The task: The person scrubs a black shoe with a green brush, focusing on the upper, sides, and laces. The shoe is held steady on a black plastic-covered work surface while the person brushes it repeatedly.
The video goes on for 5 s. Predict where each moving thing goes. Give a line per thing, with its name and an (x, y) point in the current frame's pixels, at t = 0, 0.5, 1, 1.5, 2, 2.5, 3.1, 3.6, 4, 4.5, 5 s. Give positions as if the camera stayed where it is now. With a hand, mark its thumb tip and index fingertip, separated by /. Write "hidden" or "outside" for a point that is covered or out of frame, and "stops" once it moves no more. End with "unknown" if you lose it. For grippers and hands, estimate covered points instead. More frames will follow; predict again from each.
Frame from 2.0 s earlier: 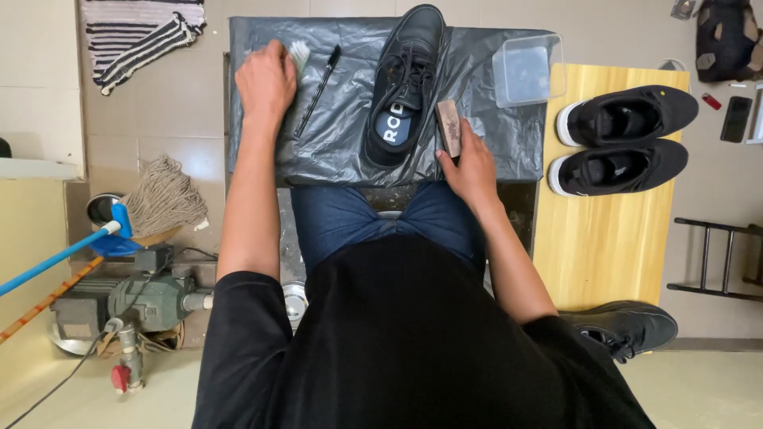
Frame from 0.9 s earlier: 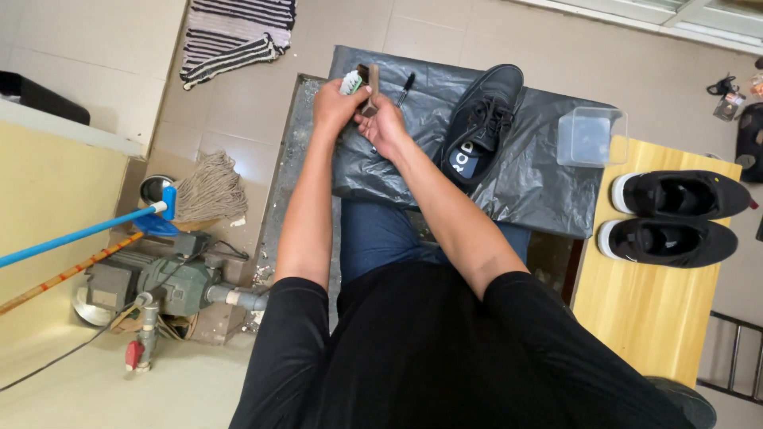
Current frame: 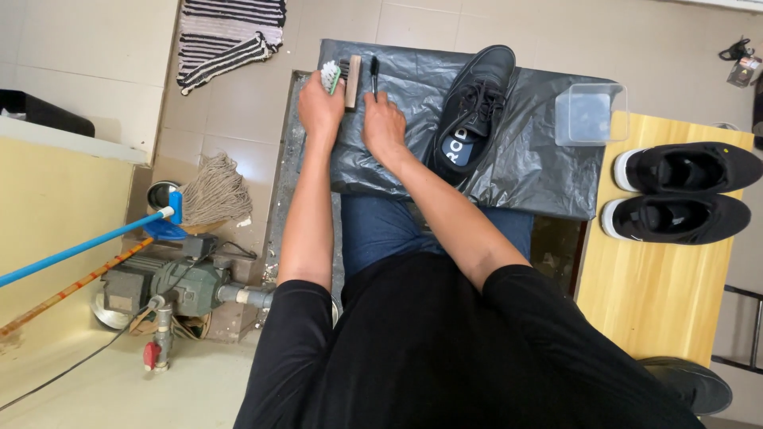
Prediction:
green brush with white bristles: (330, 80) (444, 82) (596, 128) (607, 129) (612, 135) (550, 137) (539, 148) (485, 138) (494, 144) (487, 138) (482, 135)
thin black brush: (374, 91) (386, 101) stops
left hand: (340, 79)/(330, 84) (447, 58)/(457, 53) (466, 150)/(475, 126) (471, 131)/(474, 119) (488, 122)/(477, 111) (493, 93)/(485, 96) (473, 126)/(471, 97) (492, 102)/(480, 113) (499, 101)/(486, 112) (499, 111)/(500, 115) (495, 115)/(498, 117)
right hand: (378, 125)/(369, 104) (449, 131)/(461, 93) (593, 147)/(594, 128) (608, 155)/(612, 134) (611, 158)/(618, 140) (551, 168)/(550, 144) (547, 171)/(542, 154) (487, 144)/(488, 132) (493, 169)/(488, 152) (484, 151)/(487, 142) (477, 144)/(486, 141)

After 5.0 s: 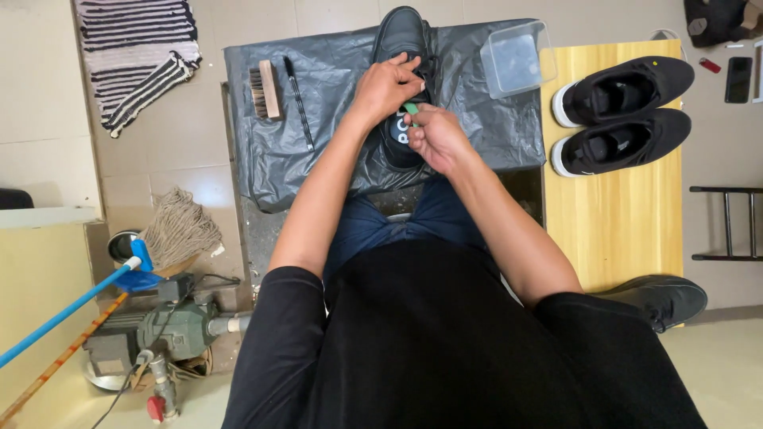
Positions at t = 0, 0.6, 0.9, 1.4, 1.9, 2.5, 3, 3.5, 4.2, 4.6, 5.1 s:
green brush with white bristles: (411, 110) (411, 108) (418, 126) (421, 123) (410, 115) (414, 111) (410, 110) (410, 107) (414, 120) stops
right hand: (410, 120)/(417, 115) (406, 120)/(412, 112) (421, 146)/(415, 125) (422, 139)/(422, 120) (404, 127)/(408, 121) (409, 122)/(410, 112) (402, 121)/(406, 112) (403, 116)/(411, 106) (410, 137)/(419, 117) (407, 137)/(405, 116) (413, 139)/(422, 117)

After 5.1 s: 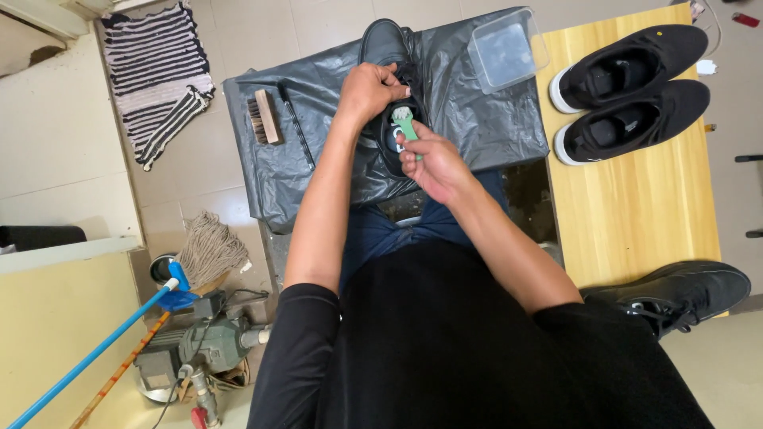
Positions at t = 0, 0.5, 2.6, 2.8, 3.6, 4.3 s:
green brush with white bristles: (407, 126) (409, 127) (474, 58) (484, 58) (450, 112) (444, 111)
black lace-up shoe with white insole lettering: (392, 99) (395, 97) hidden (400, 85) (391, 93) (391, 95)
right hand: (404, 147)/(414, 122) (408, 150)/(417, 125) (469, 77)/(476, 48) (471, 81)/(481, 50) (429, 141)/(450, 116) (419, 142)/(443, 112)

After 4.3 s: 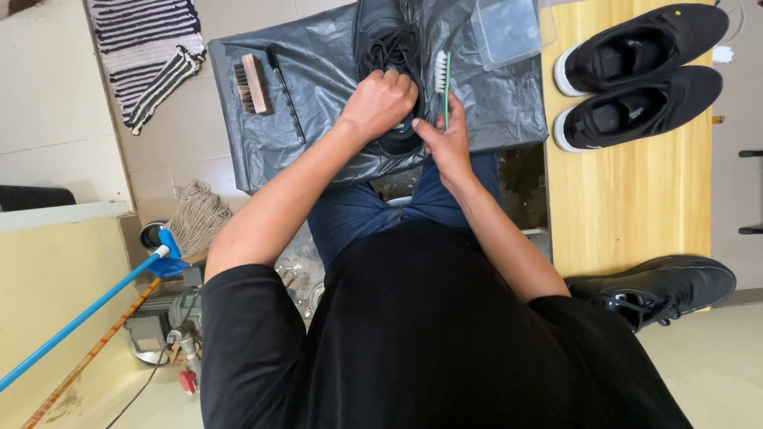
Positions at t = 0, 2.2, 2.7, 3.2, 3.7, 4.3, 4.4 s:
green brush with white bristles: (445, 87) (453, 92) (468, 94) (475, 116) (492, 107) (436, 62) (431, 75)
right hand: (417, 120)/(444, 89) (451, 115)/(459, 93) (485, 103)/(476, 85) (495, 128)/(483, 113) (509, 134)/(500, 109) (456, 92)/(445, 61) (453, 102)/(441, 76)

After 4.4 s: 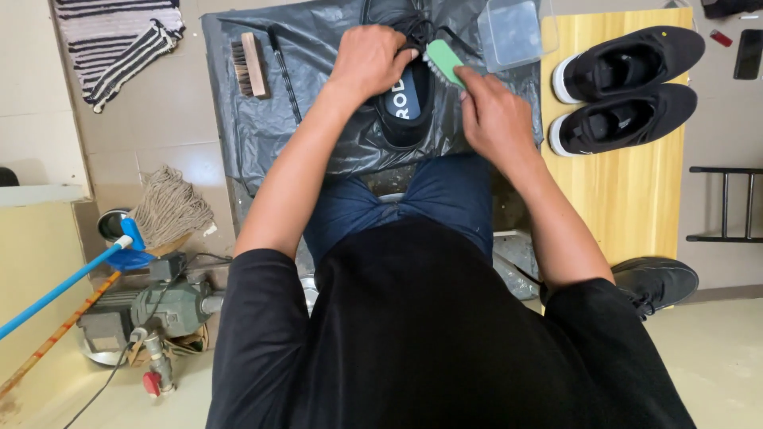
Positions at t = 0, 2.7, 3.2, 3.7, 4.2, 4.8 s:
green brush with white bristles: (449, 67) (438, 100) (405, 84) (416, 91) (411, 102) (400, 118)
black lace-up shoe with white insole lettering: (398, 60) (405, 74) (402, 61) stops
left hand: (416, 52)/(392, 56) (429, 69)/(420, 46) (440, 149)/(377, 81) (438, 140)/(373, 86) stops
right hand: (469, 95)/(459, 68) (464, 113)/(445, 94) (422, 92)/(410, 101) (440, 100)/(445, 111) (441, 118)/(423, 95) (426, 128)/(400, 115)

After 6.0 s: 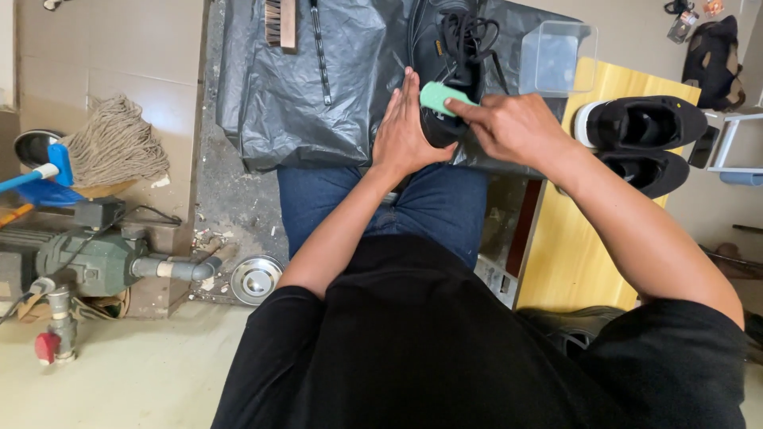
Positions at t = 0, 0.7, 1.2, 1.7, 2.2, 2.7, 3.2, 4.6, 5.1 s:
green brush with white bristles: (447, 101) (445, 100) (460, 70) (463, 56) (445, 116) (441, 117) (439, 129) (436, 139) (508, 90)
black lace-up shoe with white insole lettering: (445, 55) (445, 53) (446, 52) (445, 55) (445, 55) (446, 61) (447, 63) (446, 69) (447, 75)
left hand: (457, 146)/(414, 74) (456, 147)/(412, 75) (457, 147)/(413, 75) (457, 145)/(412, 75) (459, 148)/(414, 75) (459, 147)/(416, 76) (456, 145)/(414, 75) (455, 144)/(414, 74) (471, 138)/(426, 72)
right hand: (474, 119)/(450, 100) (474, 118)/(448, 100) (485, 93)/(462, 69) (493, 77)/(468, 54) (478, 123)/(450, 118) (466, 130)/(443, 114) (469, 140)/(439, 125) (472, 150)/(436, 139) (515, 112)/(512, 85)

